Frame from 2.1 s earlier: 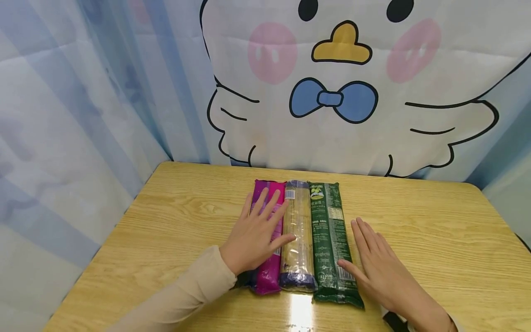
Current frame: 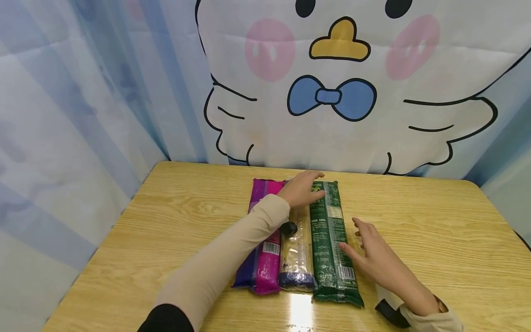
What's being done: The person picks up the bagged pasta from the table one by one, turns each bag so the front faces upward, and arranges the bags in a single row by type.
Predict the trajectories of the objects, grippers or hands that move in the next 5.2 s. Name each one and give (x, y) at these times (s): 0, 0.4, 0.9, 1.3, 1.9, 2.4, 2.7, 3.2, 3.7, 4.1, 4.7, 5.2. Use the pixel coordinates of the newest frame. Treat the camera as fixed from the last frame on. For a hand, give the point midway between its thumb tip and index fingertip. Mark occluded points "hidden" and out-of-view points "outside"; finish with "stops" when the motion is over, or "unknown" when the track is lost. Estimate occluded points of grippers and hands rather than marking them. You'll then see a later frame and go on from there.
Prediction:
green Olivoilà spaghetti bag: (330, 238) (330, 238) (330, 238) (330, 238) (330, 238) (331, 237) (331, 237) (334, 235) (340, 234) (344, 233) (340, 232) (340, 231)
left hand: (325, 184) (327, 183) (329, 186) (329, 189) (329, 190) (329, 189) (330, 189) (333, 187) (335, 188) (342, 193) (338, 191) (337, 188)

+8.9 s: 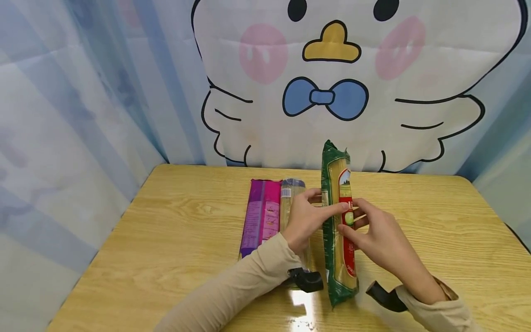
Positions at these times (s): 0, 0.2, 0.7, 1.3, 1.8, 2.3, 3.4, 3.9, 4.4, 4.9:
green Olivoilà spaghetti bag: (339, 224) (336, 223) (334, 223) (333, 221) (333, 218) (338, 212) (335, 217) (340, 216) (346, 213) (352, 212)
left hand: (340, 197) (336, 196) (332, 195) (328, 190) (329, 189) (327, 195) (325, 205) (329, 201) (335, 198) (341, 196)
right hand: (340, 217) (341, 215) (344, 208) (344, 211) (345, 213) (347, 210) (347, 210) (351, 208) (357, 203) (364, 202)

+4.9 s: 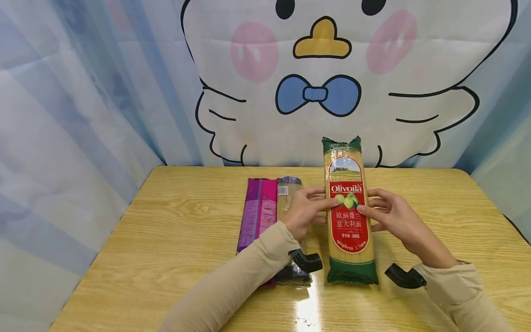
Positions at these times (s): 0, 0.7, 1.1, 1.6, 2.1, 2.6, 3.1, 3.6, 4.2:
green Olivoilà spaghetti bag: (347, 208) (354, 202) (360, 202) (368, 202) (371, 206) (373, 215) stops
left hand: (336, 193) (342, 188) (348, 188) (356, 189) (357, 193) (352, 196) (343, 195) (324, 192) (303, 191)
right hand: (359, 198) (365, 192) (372, 190) (380, 191) (381, 194) (383, 201) (385, 197) (368, 195) (347, 194)

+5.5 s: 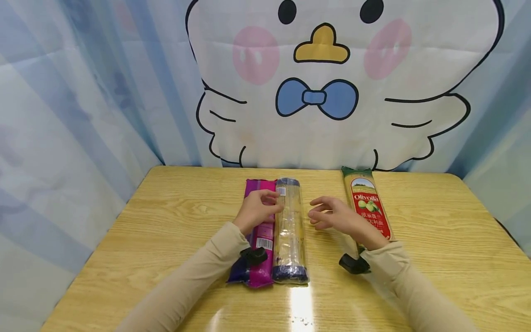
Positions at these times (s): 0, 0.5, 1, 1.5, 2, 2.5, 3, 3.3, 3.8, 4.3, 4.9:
clear spaghetti bag with blue ends: (289, 229) (289, 229) (289, 229) (290, 228) (290, 228) (291, 228) (294, 227) (295, 226) (297, 225) stops
right hand: (310, 207) (304, 213) (301, 215) (299, 215) (298, 214) (296, 211) (297, 206) (297, 207) (294, 212) (300, 204) (304, 203)

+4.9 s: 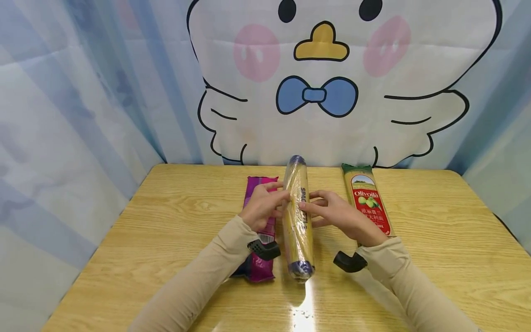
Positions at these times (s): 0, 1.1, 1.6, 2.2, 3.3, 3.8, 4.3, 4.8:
clear spaghetti bag with blue ends: (297, 218) (301, 215) (300, 214) (300, 209) (295, 207) (299, 209) stops
left hand: (289, 190) (292, 190) (290, 189) (301, 197) (293, 198) (295, 200) stops

